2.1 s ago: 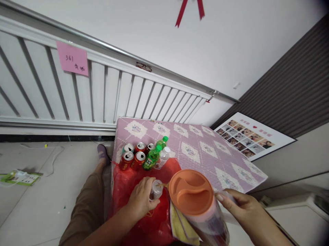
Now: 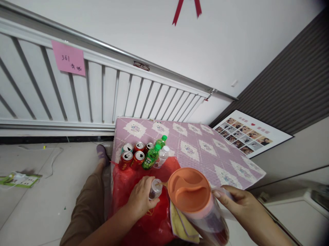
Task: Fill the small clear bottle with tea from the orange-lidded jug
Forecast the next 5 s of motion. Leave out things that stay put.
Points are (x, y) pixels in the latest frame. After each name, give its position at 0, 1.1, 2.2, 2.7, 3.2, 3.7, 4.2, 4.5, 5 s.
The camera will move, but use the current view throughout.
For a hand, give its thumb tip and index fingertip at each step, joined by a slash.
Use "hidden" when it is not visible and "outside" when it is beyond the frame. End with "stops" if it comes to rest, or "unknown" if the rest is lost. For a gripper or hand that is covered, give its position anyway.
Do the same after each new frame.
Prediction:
orange-lidded jug: (197, 206) (198, 205) (198, 205) (197, 205) (193, 204) (196, 194) (186, 178) (182, 171) (181, 170)
right hand: (211, 190)/(216, 203) (210, 189)/(218, 203) (210, 188)/(219, 203) (208, 189)/(219, 204) (206, 189)/(218, 205) (218, 185)/(220, 199) unknown

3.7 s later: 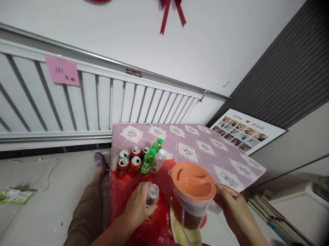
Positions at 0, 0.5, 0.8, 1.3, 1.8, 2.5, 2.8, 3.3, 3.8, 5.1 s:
orange-lidded jug: (191, 196) (182, 181) (178, 174) stops
white bottle cap: hidden (193, 205) (193, 205) (193, 205) (186, 202) (174, 196) (157, 190) (152, 191) stops

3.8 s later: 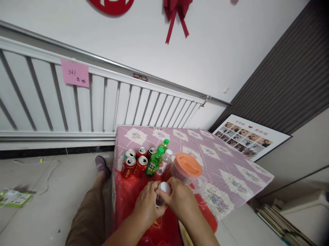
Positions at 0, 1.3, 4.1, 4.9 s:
yellow cloth: (185, 234) (185, 234) (171, 205) (167, 211)
right hand: (161, 189)/(167, 189) (160, 194)/(163, 183) (172, 190)/(169, 182) (170, 199)/(173, 185)

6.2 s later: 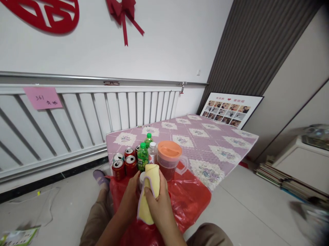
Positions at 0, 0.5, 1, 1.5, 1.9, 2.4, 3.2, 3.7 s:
yellow cloth: (149, 193) (156, 198) (153, 196) (149, 195) (154, 194) (148, 193) (151, 201) (153, 193)
right hand: (149, 185)/(158, 169) (155, 186)/(160, 174) (152, 187)/(157, 172) (150, 188)/(160, 171) (154, 183)/(158, 171) (148, 187)/(156, 169) (151, 193)/(156, 176) (154, 185)/(154, 171)

